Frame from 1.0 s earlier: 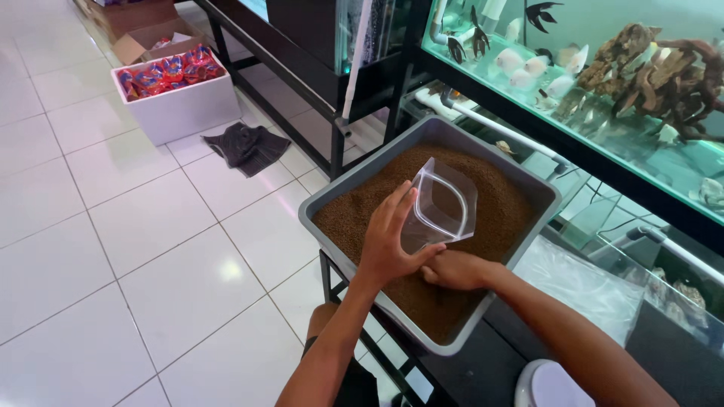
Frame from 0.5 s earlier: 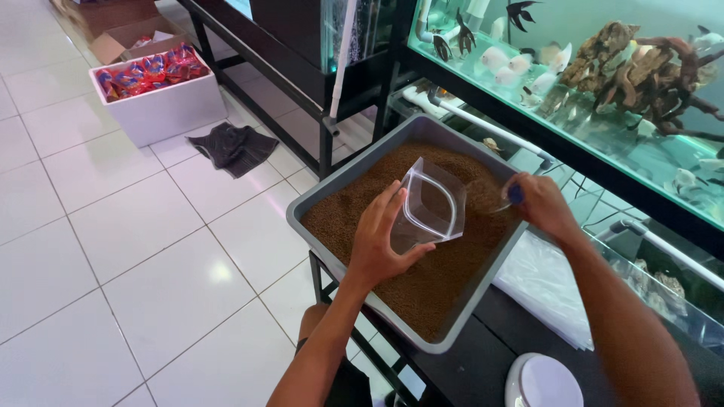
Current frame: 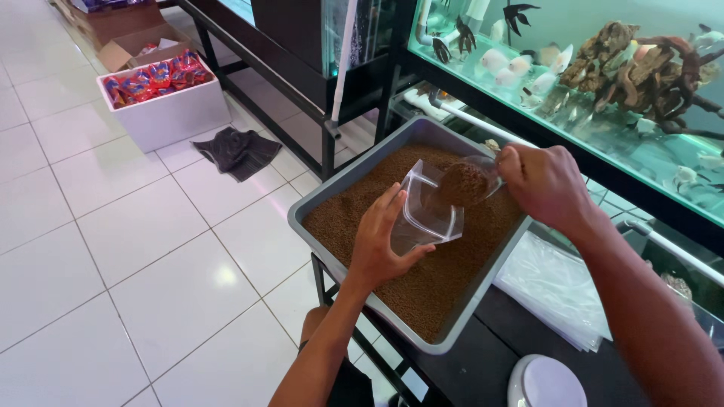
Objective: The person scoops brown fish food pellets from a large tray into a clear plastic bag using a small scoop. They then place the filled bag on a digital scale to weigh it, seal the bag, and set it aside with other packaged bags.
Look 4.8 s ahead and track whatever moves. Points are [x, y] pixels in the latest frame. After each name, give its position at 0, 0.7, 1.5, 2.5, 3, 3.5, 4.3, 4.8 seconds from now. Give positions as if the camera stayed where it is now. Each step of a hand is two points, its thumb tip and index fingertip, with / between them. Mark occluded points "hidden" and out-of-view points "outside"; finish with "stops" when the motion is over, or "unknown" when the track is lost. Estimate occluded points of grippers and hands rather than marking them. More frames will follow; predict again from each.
small clear scoop with blue handle: [473, 181] [490, 162] [461, 229] [457, 193] [425, 263] [457, 255] [459, 186] [487, 163]
right hand: [507, 149]/[502, 184] [507, 155]/[520, 160] [470, 204]/[465, 221] [477, 219]/[494, 195] [431, 247]/[446, 253] [450, 237]/[454, 253] [489, 164]/[491, 193] [521, 160]/[519, 162]

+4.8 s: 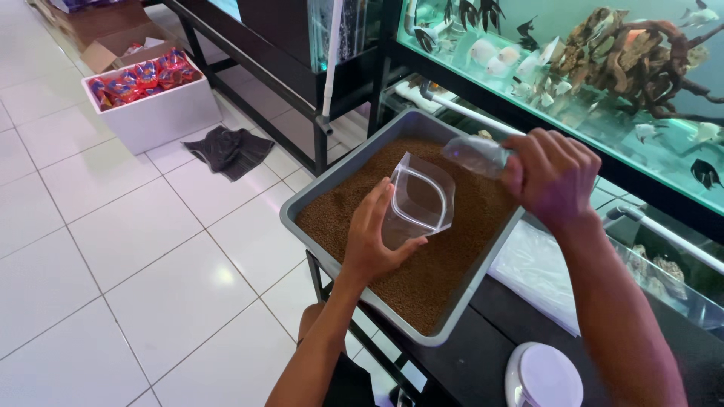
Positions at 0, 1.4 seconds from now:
right hand: [511, 152]/[509, 154] [519, 133]/[503, 168]

